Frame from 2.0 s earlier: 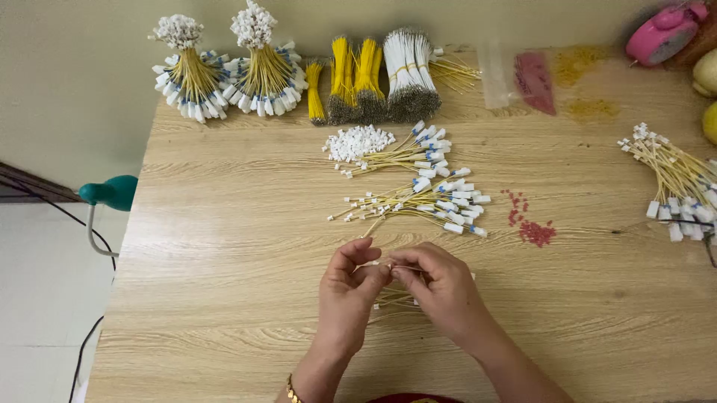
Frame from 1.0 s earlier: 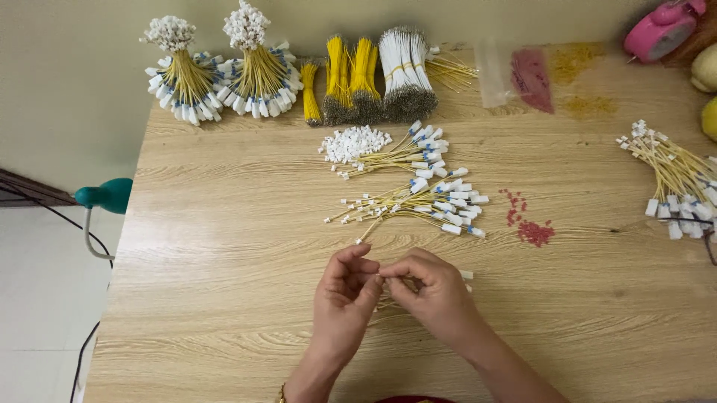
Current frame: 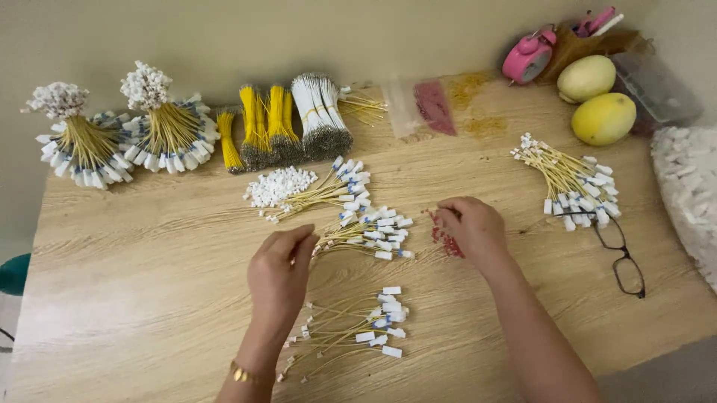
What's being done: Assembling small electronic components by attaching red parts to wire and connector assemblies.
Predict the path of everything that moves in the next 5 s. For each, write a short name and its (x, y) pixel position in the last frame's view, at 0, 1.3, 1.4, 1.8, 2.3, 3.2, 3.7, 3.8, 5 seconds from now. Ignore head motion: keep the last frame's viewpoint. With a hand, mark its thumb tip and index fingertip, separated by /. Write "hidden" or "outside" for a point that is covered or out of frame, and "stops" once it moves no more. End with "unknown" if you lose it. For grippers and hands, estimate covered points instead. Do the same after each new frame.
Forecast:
left hand: (314, 238)/(309, 230) (301, 311)/(302, 302) (301, 312)/(301, 302) (300, 314)/(301, 304) (301, 314)/(298, 301) (306, 325)/(300, 302) (307, 330)/(299, 304) (308, 328)/(303, 304) (275, 244)/(274, 243)
right hand: (440, 212)/(442, 206) (337, 304)/(329, 298) (332, 308)/(327, 304) (332, 311)/(326, 307) (327, 313)/(322, 305) (319, 326)/(319, 318) (321, 331)/(314, 327) (320, 328)/(314, 324) (427, 212)/(434, 210)

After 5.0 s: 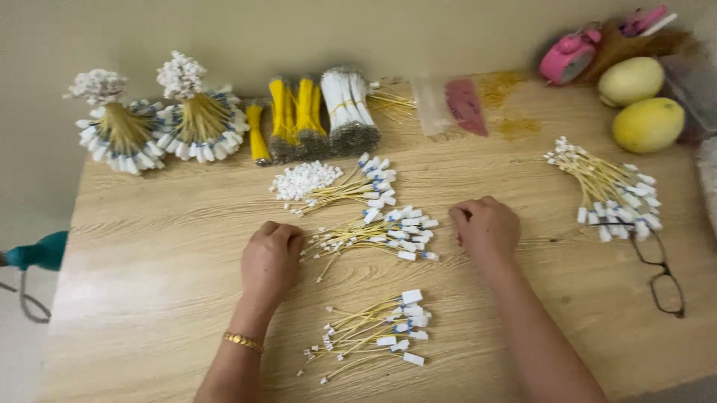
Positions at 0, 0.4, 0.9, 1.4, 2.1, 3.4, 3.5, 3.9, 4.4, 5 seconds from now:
yellow wire with white connectors: hidden (334, 239) (321, 229) (339, 295) (346, 307) (350, 317) (349, 320) hidden hidden hidden
left hand: (300, 236)/(298, 235) (298, 238)/(296, 235) (300, 241)/(303, 233) (327, 296)/(323, 276) (334, 307)/(326, 280) (332, 326)/(329, 300) (327, 325)/(325, 305) (296, 262)/(294, 248) (305, 243)/(302, 242) (306, 250)/(307, 236)
right hand: (453, 212)/(459, 211) (451, 208)/(459, 210) (396, 266)/(392, 257) (342, 302)/(341, 295) (345, 310)/(343, 301) (339, 328)/(337, 320) (338, 326)/(335, 317) (476, 218)/(478, 214) (464, 213)/(470, 212) (460, 207)/(466, 207)

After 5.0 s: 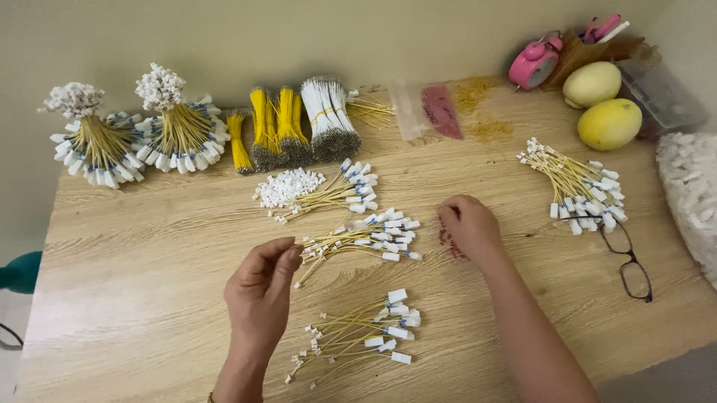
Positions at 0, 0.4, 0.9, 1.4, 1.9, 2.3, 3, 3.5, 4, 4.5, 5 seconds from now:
yellow wire with white connectors: (325, 238) (320, 262) (342, 284) (328, 293) (326, 301) (327, 303) (330, 303) (344, 298) (340, 304) (343, 309) (342, 314)
left hand: (292, 257)/(293, 243) (297, 282)/(299, 270) (312, 298)/(314, 287) (314, 302)/(316, 292) (310, 302)/(308, 288) (310, 303)/(308, 291) (318, 310)/(314, 292) (315, 310)/(311, 296) (315, 309)/(312, 295) (321, 316)/(315, 299) (315, 320)/(311, 296)
right hand: (440, 210)/(446, 209) (442, 213)/(444, 217) (386, 264)/(381, 260) (349, 294)/(339, 287) (339, 303)/(335, 297) (338, 310)/(333, 302) (330, 309)/(326, 302) (342, 304)/(334, 298) (333, 314)/(332, 303) (331, 317)/(329, 313) (333, 321)/(327, 316)

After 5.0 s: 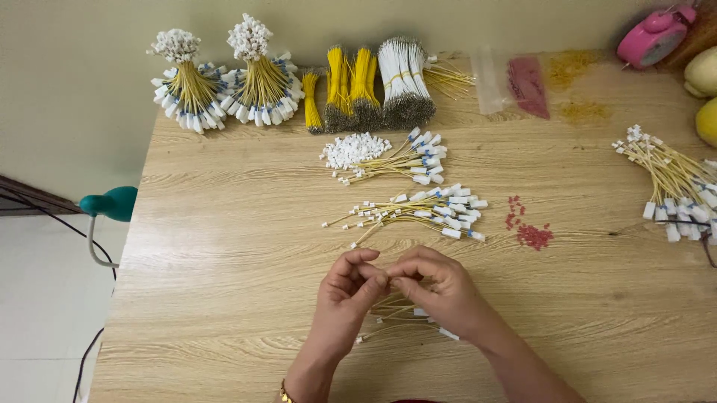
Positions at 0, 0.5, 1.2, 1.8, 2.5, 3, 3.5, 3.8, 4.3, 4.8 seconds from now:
yellow wire with white connectors: hidden hidden (403, 211) (392, 222) (389, 241) (389, 247) (385, 264) (385, 267) (382, 265) (388, 270)
left hand: (379, 279)/(377, 256) (373, 286)/(375, 268) (377, 208)/(376, 207) (361, 241)/(363, 233) (363, 261)/(364, 251) (365, 264)/(364, 258) (362, 266)/(367, 257) (366, 268)/(370, 259) (357, 264)/(359, 258) (362, 269)/(361, 257)
right hand: (397, 283)/(391, 276) (386, 286)/(381, 278) (545, 220)/(546, 211) (510, 200)/(516, 199) (525, 196)/(529, 198) (419, 247)/(412, 245) (400, 258)/(395, 253) (401, 262)/(394, 257) (394, 269)/(389, 265) (382, 275)/(380, 267)

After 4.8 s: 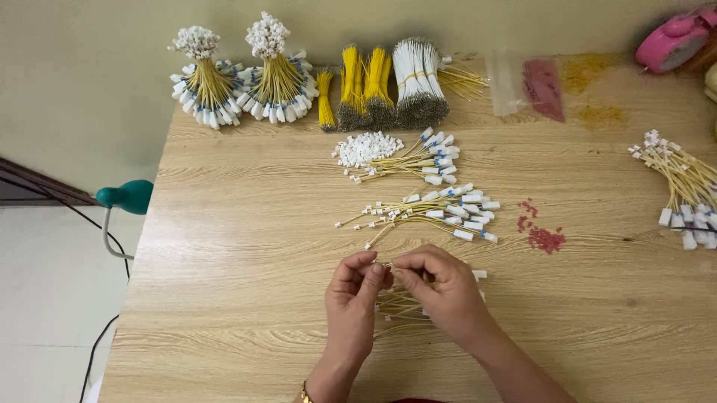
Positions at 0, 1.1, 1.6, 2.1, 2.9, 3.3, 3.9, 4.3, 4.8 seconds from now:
yellow wire with white connectors: hidden hidden hidden hidden hidden hidden (405, 205) (403, 204) (404, 249)
left hand: (377, 268)/(376, 256) (382, 279)/(378, 257) (377, 279)/(378, 261) (380, 211)/(380, 205) (371, 242)/(370, 233) (361, 234)/(359, 229) (371, 206)/(368, 202) (370, 210)/(368, 206) (382, 247)/(382, 236)
right hand: (398, 275)/(396, 266) (403, 286)/(394, 278) (393, 274)/(389, 264) (433, 273)/(430, 264) (522, 196)/(525, 198) (522, 209)/(523, 204) (490, 241)/(483, 233) (463, 248)/(458, 237) (400, 252)/(396, 243)

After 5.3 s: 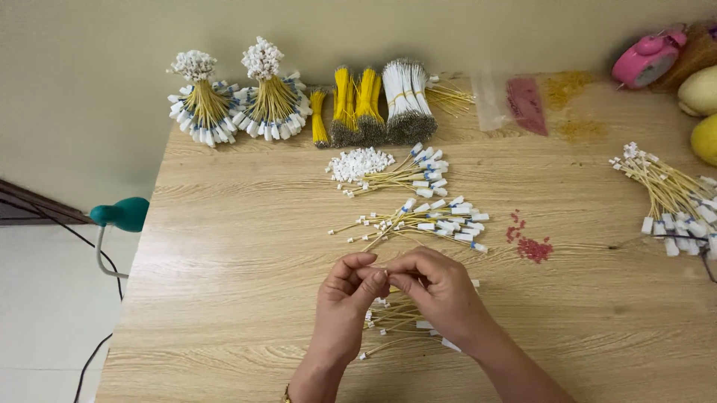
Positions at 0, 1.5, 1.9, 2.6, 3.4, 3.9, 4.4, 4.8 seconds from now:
yellow wire with white connectors: (387, 229) (387, 229) (382, 228) (372, 234) (378, 264) (391, 275) (397, 280) (400, 290)
left hand: (380, 275)/(375, 259) (357, 262)/(348, 252) (355, 252)/(351, 250) (362, 260)/(364, 251) (350, 261)/(351, 257) (375, 275)/(369, 260) (379, 277)/(376, 264) (376, 291)/(375, 277)
right hand: (392, 280)/(392, 273) (507, 206)/(513, 207) (518, 207)/(519, 207) (430, 265)/(425, 262) (393, 282)/(392, 271) (386, 276)/(384, 264) (390, 281)/(389, 273) (387, 295)/(386, 289)

